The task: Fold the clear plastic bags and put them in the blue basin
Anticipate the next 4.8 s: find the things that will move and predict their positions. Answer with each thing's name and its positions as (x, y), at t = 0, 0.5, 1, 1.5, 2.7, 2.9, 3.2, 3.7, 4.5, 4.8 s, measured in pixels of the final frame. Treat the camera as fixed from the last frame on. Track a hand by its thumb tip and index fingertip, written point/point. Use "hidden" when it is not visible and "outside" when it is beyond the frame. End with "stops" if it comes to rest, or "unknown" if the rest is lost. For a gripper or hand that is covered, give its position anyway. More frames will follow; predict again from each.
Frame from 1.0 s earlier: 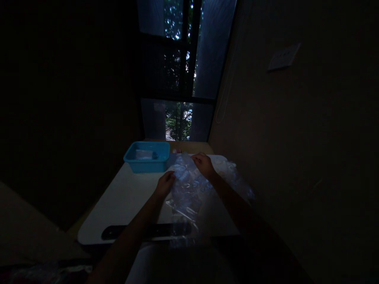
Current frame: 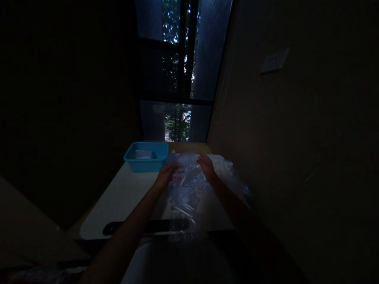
clear plastic bag: (186, 169) (183, 176) (183, 178) (183, 181) stops
left hand: (177, 166)/(179, 167) (175, 174)/(177, 174) (176, 179)/(178, 172) (176, 179)/(178, 174) (176, 176)/(177, 175) (176, 174)/(177, 174) stops
right hand: (197, 160)/(199, 156) (190, 174)/(189, 176) (191, 173)/(189, 176) (189, 175)/(190, 180) (190, 172)/(189, 177) (189, 173)/(191, 179) (190, 174)/(191, 179) (190, 173)/(190, 178) (191, 172)/(189, 173) (191, 173)/(189, 174)

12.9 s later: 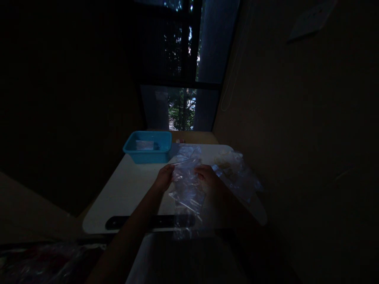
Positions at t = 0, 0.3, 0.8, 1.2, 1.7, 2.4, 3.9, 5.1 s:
right hand: (194, 168)/(197, 174) (195, 167)/(197, 173) (195, 167)/(197, 173) (195, 168)/(197, 173) (190, 169)/(193, 174) (188, 168)/(192, 174) (192, 169)/(190, 169) (192, 166)/(190, 164)

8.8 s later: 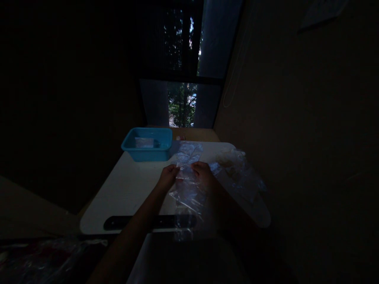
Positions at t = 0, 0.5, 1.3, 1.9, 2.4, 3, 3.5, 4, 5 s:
clear plastic bag: (185, 173) (185, 170) (186, 166) (183, 142) (180, 137) (183, 139) (191, 152) hidden hidden
blue plastic basin: (147, 144) (147, 144) (147, 144) (150, 143) (152, 144) (153, 146) (155, 144) (155, 145) hidden
left hand: (181, 167)/(180, 170) (179, 165)/(178, 166) (177, 164)/(177, 165) (135, 141)/(136, 134) (133, 147)/(131, 137) (134, 147)/(131, 138) (137, 144)/(135, 137) (141, 148)/(132, 142) unknown
right hand: (191, 165)/(194, 171) (189, 168)/(194, 172) (193, 162)/(194, 166) (186, 142)/(189, 147) (184, 137)/(186, 142) (188, 141)/(189, 145) (197, 154)/(194, 155) unknown

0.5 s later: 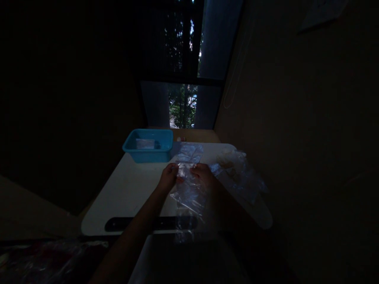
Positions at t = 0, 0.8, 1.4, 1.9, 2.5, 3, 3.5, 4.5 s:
clear plastic bag: (185, 171) (187, 167) (183, 143) (180, 138) (184, 140) (192, 153) hidden hidden
blue plastic basin: (149, 146) (149, 146) (151, 144) (153, 145) (154, 147) (156, 145) (156, 146) hidden
left hand: (180, 166)/(178, 167) (178, 165)/(177, 166) (136, 142)/(137, 135) (134, 148)/(132, 138) (135, 148)/(133, 139) (138, 145)/(136, 138) (142, 149)/(133, 143) unknown
right hand: (190, 169)/(194, 173) (194, 163)/(195, 167) (187, 143)/(190, 148) (184, 138)/(186, 143) (189, 142)/(190, 146) (197, 155)/(194, 156) unknown

